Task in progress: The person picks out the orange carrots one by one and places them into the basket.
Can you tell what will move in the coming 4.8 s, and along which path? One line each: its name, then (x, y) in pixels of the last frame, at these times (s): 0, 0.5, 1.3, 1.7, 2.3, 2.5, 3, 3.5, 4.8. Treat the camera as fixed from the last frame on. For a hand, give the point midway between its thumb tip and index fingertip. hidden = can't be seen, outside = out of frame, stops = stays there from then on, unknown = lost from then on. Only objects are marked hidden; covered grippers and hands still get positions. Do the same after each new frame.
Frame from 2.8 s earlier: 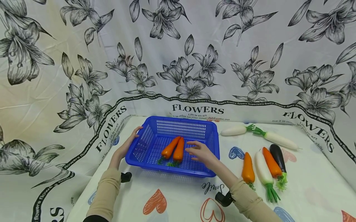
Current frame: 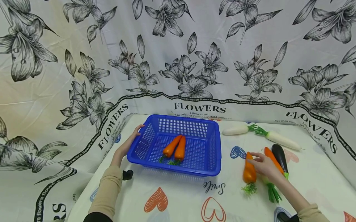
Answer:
orange carrot with green top: (249, 169) (248, 169) (245, 167) (244, 167) (244, 167) (245, 167) (244, 168) (246, 165) (245, 154)
right hand: (246, 158) (244, 162) (239, 164) (239, 163) (239, 163) (239, 164) (239, 163) (240, 161) (241, 149)

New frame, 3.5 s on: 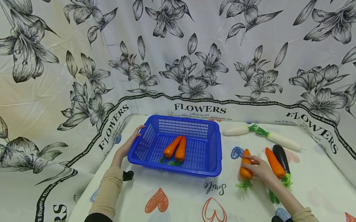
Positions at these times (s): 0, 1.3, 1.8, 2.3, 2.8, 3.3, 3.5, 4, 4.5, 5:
orange carrot with green top: (246, 165) (245, 154) (236, 151) (227, 147) (219, 144) (209, 142) (204, 141) (197, 141) (192, 142) (189, 146)
right hand: (241, 162) (241, 149) (233, 145) (224, 141) (216, 138) (206, 137) (202, 137) (194, 137) (188, 138) (184, 142)

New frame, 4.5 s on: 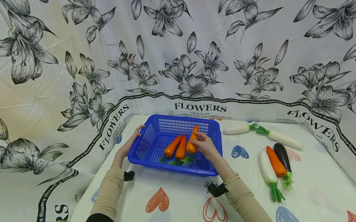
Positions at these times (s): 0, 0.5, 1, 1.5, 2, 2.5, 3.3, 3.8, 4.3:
orange carrot with green top: (192, 141) (189, 145) (189, 148) (188, 152) stops
right hand: (189, 137) (184, 142) (183, 146) (184, 150) (184, 152) (183, 152) (183, 153) (184, 151) (184, 149)

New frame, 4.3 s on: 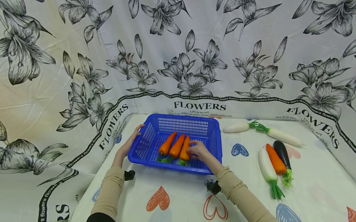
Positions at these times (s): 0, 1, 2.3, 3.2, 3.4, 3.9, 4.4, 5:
right hand: (184, 148) (183, 142) (194, 145) (215, 145) (221, 144) (244, 146) (263, 147) (276, 151)

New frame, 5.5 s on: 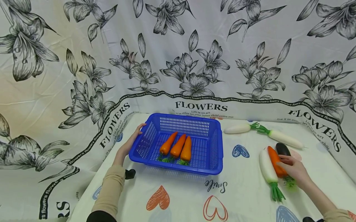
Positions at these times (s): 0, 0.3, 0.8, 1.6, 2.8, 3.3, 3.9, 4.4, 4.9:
orange carrot with green top: (278, 163) (275, 163) (275, 162) (275, 164) (278, 157) (270, 155) (261, 152) (253, 150) (243, 146)
right hand: (277, 160) (273, 161) (272, 161) (273, 163) (273, 154) (267, 152) (257, 150) (249, 147) (239, 143)

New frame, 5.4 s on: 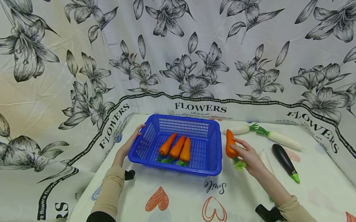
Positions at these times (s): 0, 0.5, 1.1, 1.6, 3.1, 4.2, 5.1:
orange carrot with green top: (231, 145) (219, 139) (205, 136) (198, 138) (193, 150) stops
right hand: (229, 142) (218, 137) (204, 134) (195, 135) (189, 150) (192, 150) (193, 142)

